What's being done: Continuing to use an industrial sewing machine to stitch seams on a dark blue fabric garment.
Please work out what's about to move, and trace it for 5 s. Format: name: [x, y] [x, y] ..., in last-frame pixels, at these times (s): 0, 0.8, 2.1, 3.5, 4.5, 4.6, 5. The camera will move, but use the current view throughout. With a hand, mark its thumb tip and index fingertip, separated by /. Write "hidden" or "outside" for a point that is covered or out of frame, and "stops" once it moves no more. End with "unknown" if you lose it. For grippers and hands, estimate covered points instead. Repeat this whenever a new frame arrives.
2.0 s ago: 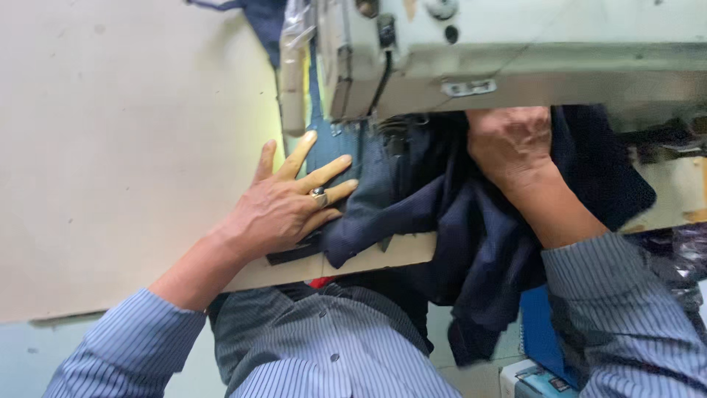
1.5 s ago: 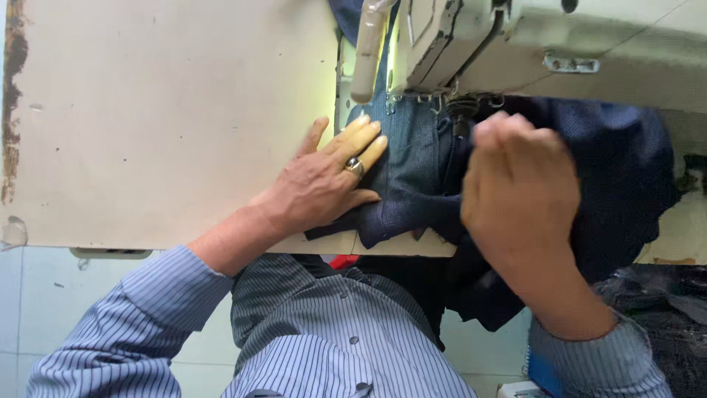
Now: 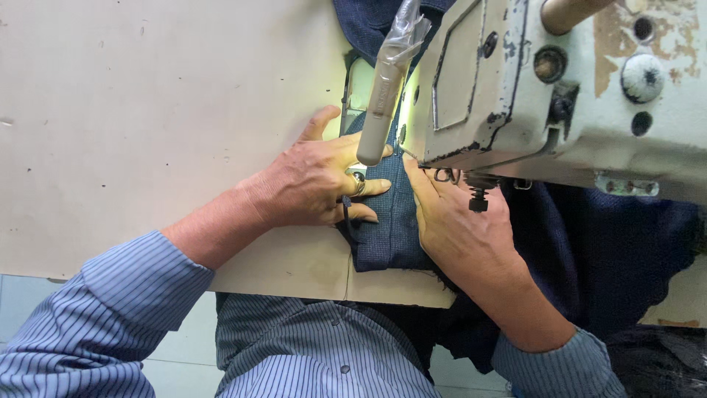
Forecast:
dark blue trousers: [486, 227] [494, 236] [528, 252] [505, 279] [500, 263] [495, 251] [503, 242]
left hand: [381, 223]/[387, 191] [327, 253]/[385, 259] [429, 219]/[433, 210] [396, 321]/[376, 316] [415, 262]/[412, 234] [401, 252]/[392, 206] [383, 270]/[389, 199]
right hand: [451, 198]/[414, 161] [419, 293]/[439, 291] [478, 243]/[499, 201] [414, 268]/[410, 241] [388, 291]/[378, 280] [386, 299]/[377, 279] [403, 235]/[409, 196]

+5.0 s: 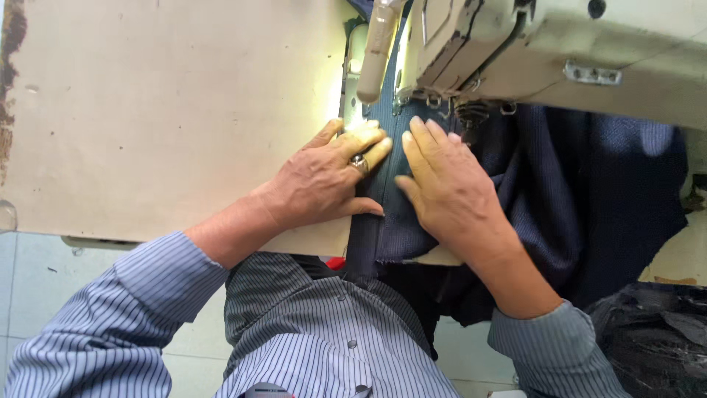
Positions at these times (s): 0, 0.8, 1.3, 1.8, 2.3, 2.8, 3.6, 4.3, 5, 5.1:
dark blue trousers: [497, 182] [515, 179] [518, 173] [504, 180] [495, 183] [496, 182] [508, 180] [523, 180] [528, 176] [526, 173]
left hand: [385, 220]/[389, 152] [387, 194]/[396, 163] [392, 169]/[401, 128] [385, 194]/[386, 140] [377, 187]/[390, 151] [380, 191]/[390, 149] [391, 213]/[399, 157] [389, 190]/[400, 169] [387, 154]/[401, 121] [381, 159]/[391, 122]
right hand: [403, 184]/[408, 143] [407, 160]/[407, 129] [424, 117]/[418, 108] [418, 190]/[421, 159] [403, 210]/[394, 199] [392, 208]/[394, 196] [408, 171]/[398, 143] [418, 170]/[399, 147] [421, 130]/[404, 108] [427, 144]/[408, 122]

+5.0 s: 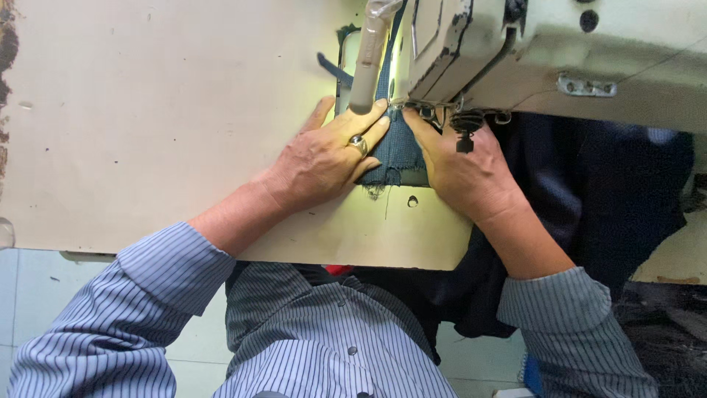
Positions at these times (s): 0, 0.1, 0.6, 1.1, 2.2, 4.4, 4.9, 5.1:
dark blue trousers: [525, 182] [523, 179] [515, 176] [526, 174] [525, 174] hidden [334, 48] [243, 90]
left hand: [382, 163]/[396, 128] [377, 167]/[386, 130] [369, 175]/[377, 179] [372, 166]/[377, 172] [359, 126]/[385, 129] unknown
right hand: [416, 138]/[399, 116] [422, 152]/[403, 131] [405, 189]/[390, 171] [423, 173]/[398, 160] [574, 176]/[557, 177] [554, 276]/[677, 265] [503, 139]/[508, 104] [595, 26]/outside

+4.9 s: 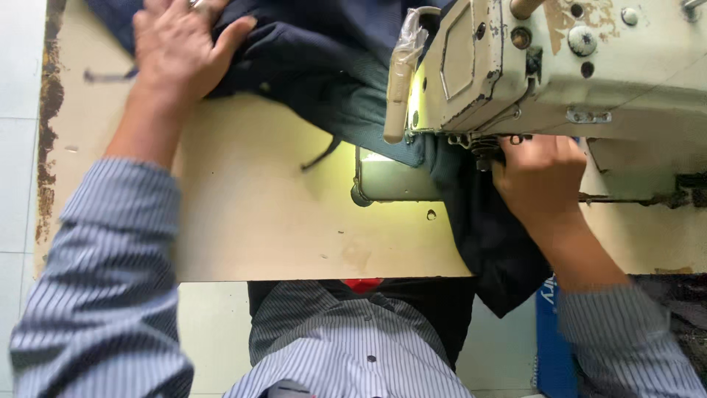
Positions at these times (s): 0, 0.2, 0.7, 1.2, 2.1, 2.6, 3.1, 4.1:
dark blue trousers: [353, 83] [276, 124] [255, 132] [254, 124] [263, 129] [253, 133] [250, 119] [232, 152]
right hand: [508, 155]/[511, 124] [580, 58]/[557, 30] [417, 185]/[418, 181] [397, 189]/[396, 175] unknown

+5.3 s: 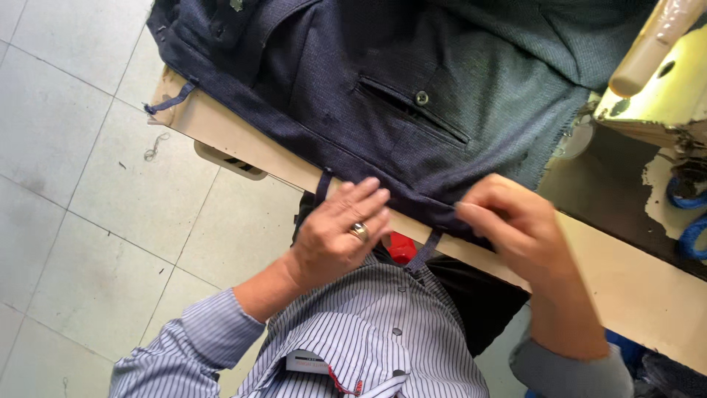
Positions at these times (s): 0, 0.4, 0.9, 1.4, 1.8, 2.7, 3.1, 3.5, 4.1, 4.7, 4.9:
dark blue trousers: [376, 94] [372, 99] [372, 99] [387, 99] [384, 114] [381, 119] [388, 116] [387, 119] [384, 120] [385, 100] [383, 75]
left hand: [394, 231]/[393, 219] [372, 211]/[368, 210] [341, 166]/[350, 127] [454, 219]/[457, 169] [443, 222]/[443, 179] [415, 211]/[408, 208] [463, 239]/[471, 223] [439, 238]/[462, 221] [457, 203]/[458, 199] [456, 182]/[473, 149] [456, 128]/[482, 83]
right hand: [465, 207]/[463, 219] [387, 211]/[398, 198] [385, 185]/[394, 190] [520, 174]/[509, 180] [705, 239]/[706, 261] [526, 209]/[517, 218] [669, 239]/[645, 227] [533, 201]/[541, 213] [674, 272]/[659, 258] [513, 200]/[563, 158] [458, 224]/[512, 166]

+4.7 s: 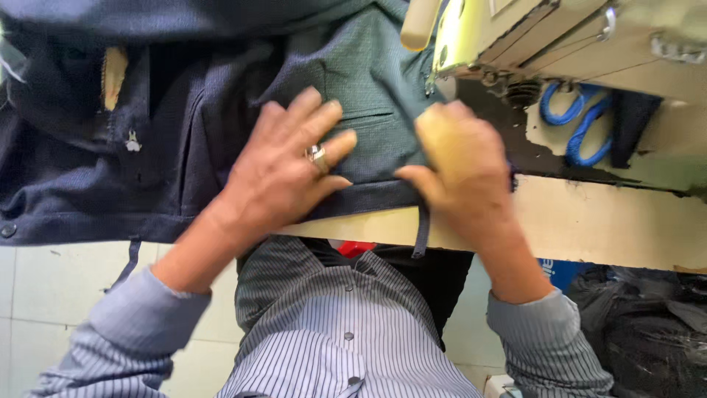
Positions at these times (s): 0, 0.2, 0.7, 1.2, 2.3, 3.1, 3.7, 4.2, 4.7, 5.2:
dark blue trousers: [232, 122] [223, 97] [222, 101] [258, 82] [267, 83] [258, 75] [258, 73] [258, 74] [264, 70] [257, 78]
left hand: [340, 178]/[343, 141] [322, 125]/[333, 74] [264, 194]/[287, 173] [305, 85]/[271, 73] [367, 134]/[356, 141] [327, 128]/[320, 135] [317, 121]/[322, 122] [319, 161]/[299, 157] [263, 103]/[220, 122] [315, 155]/[295, 149]
right hand: [399, 176]/[426, 124] [356, 217]/[386, 145] [410, 201]/[446, 146] [386, 140]/[398, 149] [389, 140]/[398, 141] [387, 142]/[397, 144] [391, 142]/[397, 138] [387, 142]/[393, 138] [387, 141]/[399, 143] [390, 139]/[397, 136]

